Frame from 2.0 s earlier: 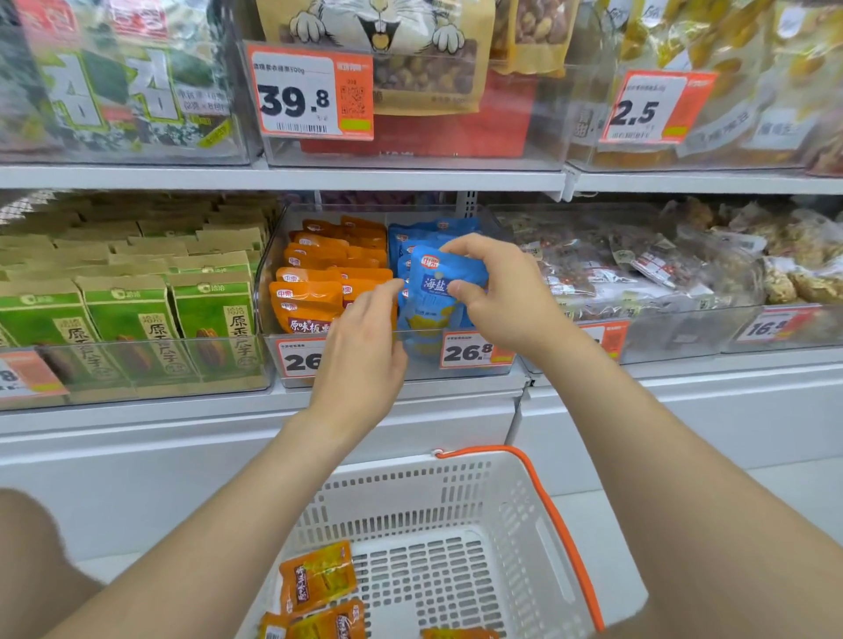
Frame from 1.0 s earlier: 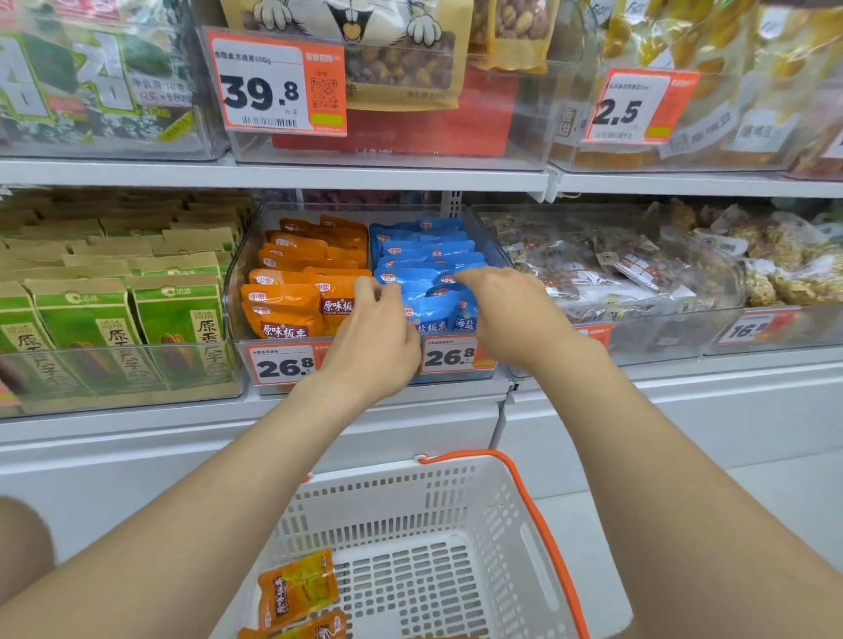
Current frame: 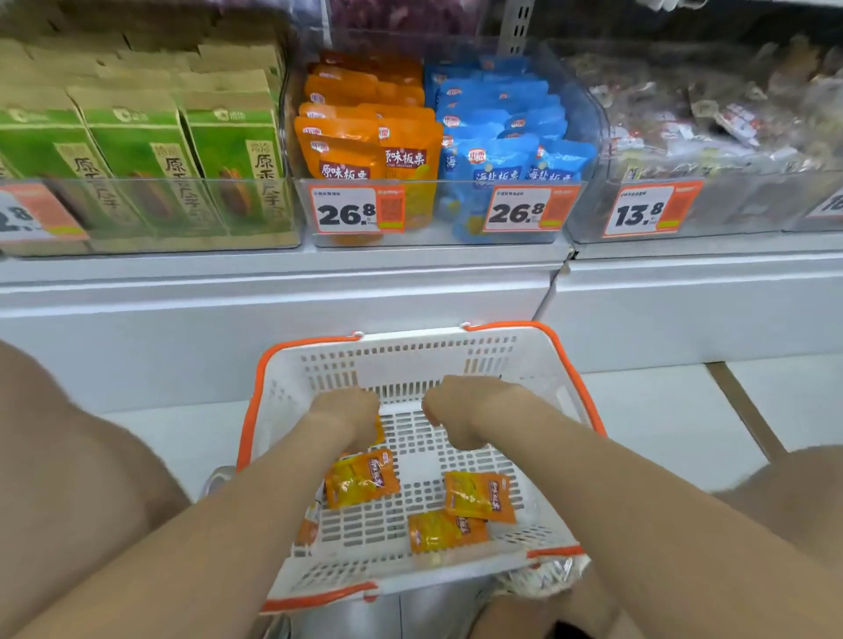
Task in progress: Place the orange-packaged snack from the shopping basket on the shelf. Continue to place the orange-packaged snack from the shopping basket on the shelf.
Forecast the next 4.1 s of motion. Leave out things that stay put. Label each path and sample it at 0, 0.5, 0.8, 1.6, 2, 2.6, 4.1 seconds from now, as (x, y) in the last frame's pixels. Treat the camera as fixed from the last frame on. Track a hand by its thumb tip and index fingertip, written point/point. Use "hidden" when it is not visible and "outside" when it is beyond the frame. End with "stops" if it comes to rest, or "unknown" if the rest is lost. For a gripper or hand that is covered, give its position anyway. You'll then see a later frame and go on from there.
orange snack pouch: (306, 531) (313, 537) (322, 503) (416, 307) (436, 103) (396, 166) (410, 180)
orange snack pouch: (478, 495) (478, 495) (478, 495) (478, 495) (478, 495) hidden (461, 493)
left hand: (365, 419)/(363, 429) (314, 469)/(328, 465) (329, 456)/(337, 462) (387, 270)/(415, 287) (357, 103)/(379, 88) (372, 155)/(365, 148) (417, 383)/(420, 387)
right hand: (465, 421)/(442, 419) (424, 412)/(418, 419) (427, 411)/(413, 411) (442, 282)/(447, 291) (488, 76)/(465, 74) (427, 141)/(411, 141) (471, 487)/(461, 461)

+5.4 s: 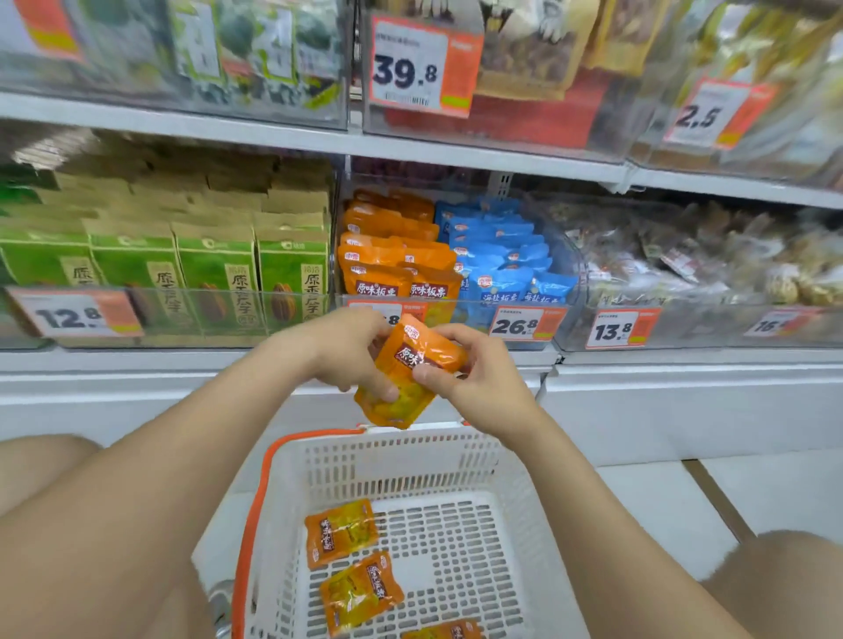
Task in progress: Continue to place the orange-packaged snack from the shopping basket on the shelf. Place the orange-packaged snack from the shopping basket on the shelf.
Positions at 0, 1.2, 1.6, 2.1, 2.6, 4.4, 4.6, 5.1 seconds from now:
orange snack pouch: (410, 372) (439, 208) (444, 220) (435, 267) (442, 266) (453, 274) stops
orange snack pouch: (360, 592) (360, 592) (360, 592) (360, 592) (360, 592) hidden (345, 512) (350, 458)
left hand: (399, 400)/(401, 365) (393, 255)/(402, 264) (401, 261)/(399, 274) (425, 266)/(416, 277) (427, 272)/(427, 246) unknown
right hand: (412, 371)/(418, 342) (456, 204)/(443, 188) (462, 211)/(451, 196) (448, 261)/(438, 261) (477, 248)/(458, 249) unknown

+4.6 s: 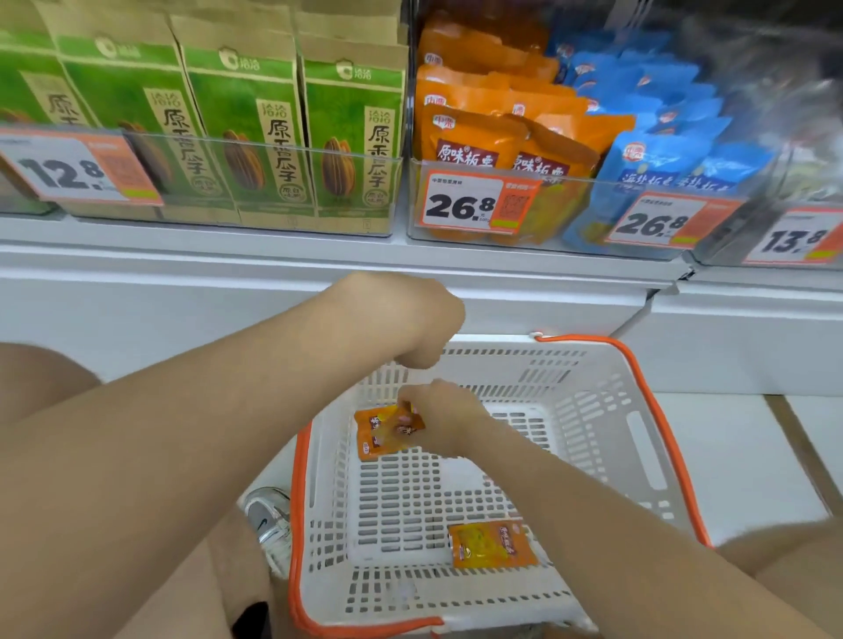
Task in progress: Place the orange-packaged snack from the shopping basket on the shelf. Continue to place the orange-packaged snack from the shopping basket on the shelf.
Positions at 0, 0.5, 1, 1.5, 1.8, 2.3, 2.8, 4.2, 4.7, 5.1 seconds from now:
orange snack pouch: (403, 423) (432, 388) (604, 112) outside outside outside (562, 86) (568, 104) stops
orange snack pouch: (491, 544) (491, 544) hidden hidden hidden hidden hidden (473, 548) (478, 554) (491, 533)
left hand: (418, 341)/(422, 336) (414, 315)/(405, 335) (485, 24)/(496, 36) (527, 77)/(521, 54) (558, 96)/(523, 75) (559, 101)/(533, 86) (554, 101)/(533, 75) (445, 428)/(441, 438) (463, 431)/(459, 438) (433, 414)/(444, 426)
right hand: (405, 430)/(411, 415) (439, 365)/(446, 342) (568, 63)/(535, 35) outside outside outside (594, 80)/(550, 60) (503, 558)/(473, 523) (492, 564)/(470, 525) (519, 520)/(506, 512)

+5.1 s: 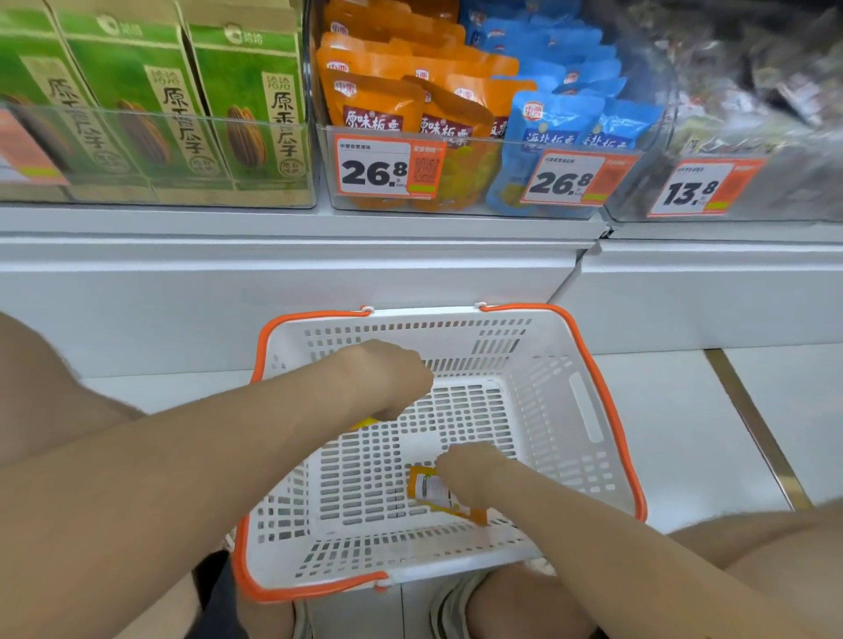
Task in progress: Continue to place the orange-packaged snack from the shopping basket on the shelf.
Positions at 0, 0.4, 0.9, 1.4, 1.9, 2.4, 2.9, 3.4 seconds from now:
orange snack pouch: (444, 493) (412, 365) (462, 180) (451, 73) outside outside outside (457, 4)
left hand: (373, 380)/(385, 392) (396, 415)/(399, 349) (462, 175)/(463, 166) (410, 21)/(443, 56) (358, 34)/outside (419, 35)/(420, 40) (443, 48)/(430, 36) (440, 49)/(432, 31)
right hand: (469, 478)/(459, 472) (449, 344)/(423, 334) (460, 69)/(481, 158) (464, 54)/outside outside outside outside (495, 3)/outside

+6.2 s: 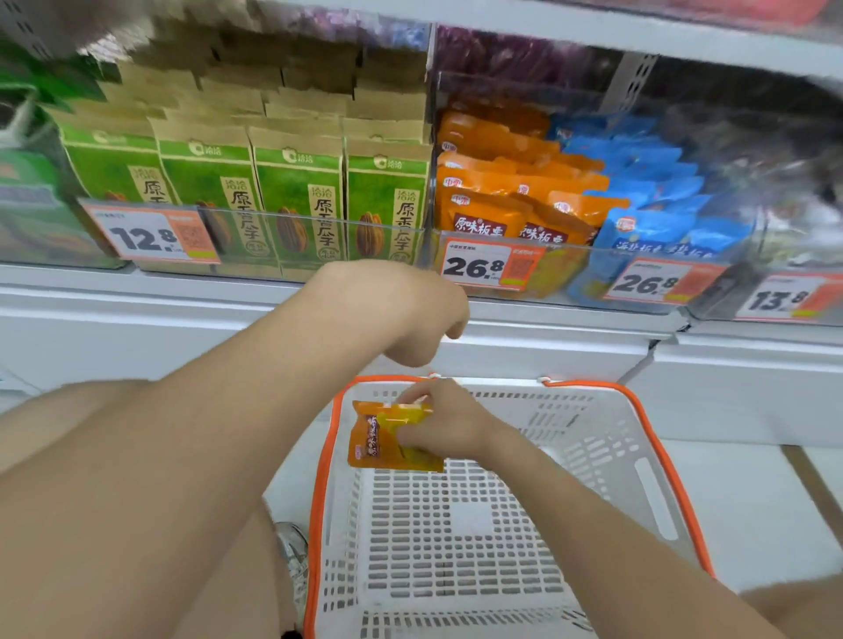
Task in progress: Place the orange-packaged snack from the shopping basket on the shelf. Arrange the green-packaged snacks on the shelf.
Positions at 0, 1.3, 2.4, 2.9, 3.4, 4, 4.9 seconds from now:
orange snack pouch: (396, 436) (671, 118) (622, 181) (582, 221) (575, 243) (591, 241) (591, 241)
left hand: (416, 328)/(456, 320) (544, 191)/(570, 168) (548, 183)/(530, 174) (546, 178)/(540, 186) (548, 181)/(552, 182) (603, 202)/(612, 142) (585, 192)/(562, 154)
right hand: (397, 433)/(400, 413) (676, 119)/(713, 86) (636, 175)/(653, 138) (597, 210)/(594, 175) (594, 207)/(587, 195) (660, 172)/(659, 159) (648, 153)/(627, 180)

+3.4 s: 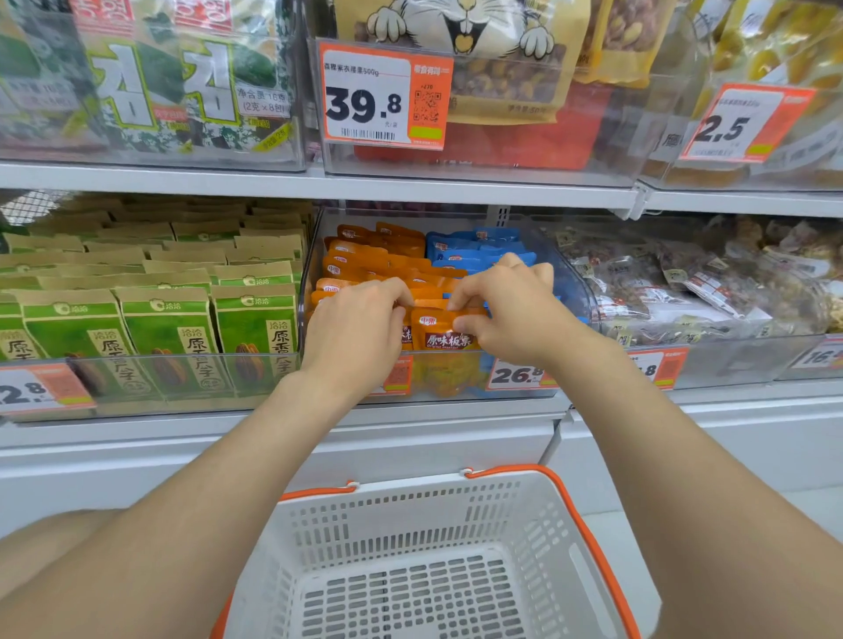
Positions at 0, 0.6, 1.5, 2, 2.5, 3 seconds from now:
left hand: (404, 300)/(411, 299) (445, 316)/(448, 265) (440, 304)/(425, 270) (269, 286)/(272, 261) (138, 283)/(146, 240) (172, 275)/(171, 245)
right hand: (452, 316)/(444, 305) (500, 282)/(507, 267) (494, 265)/(491, 283) (367, 309)/(350, 290) (189, 270)/(225, 231) (205, 247)/(233, 227)

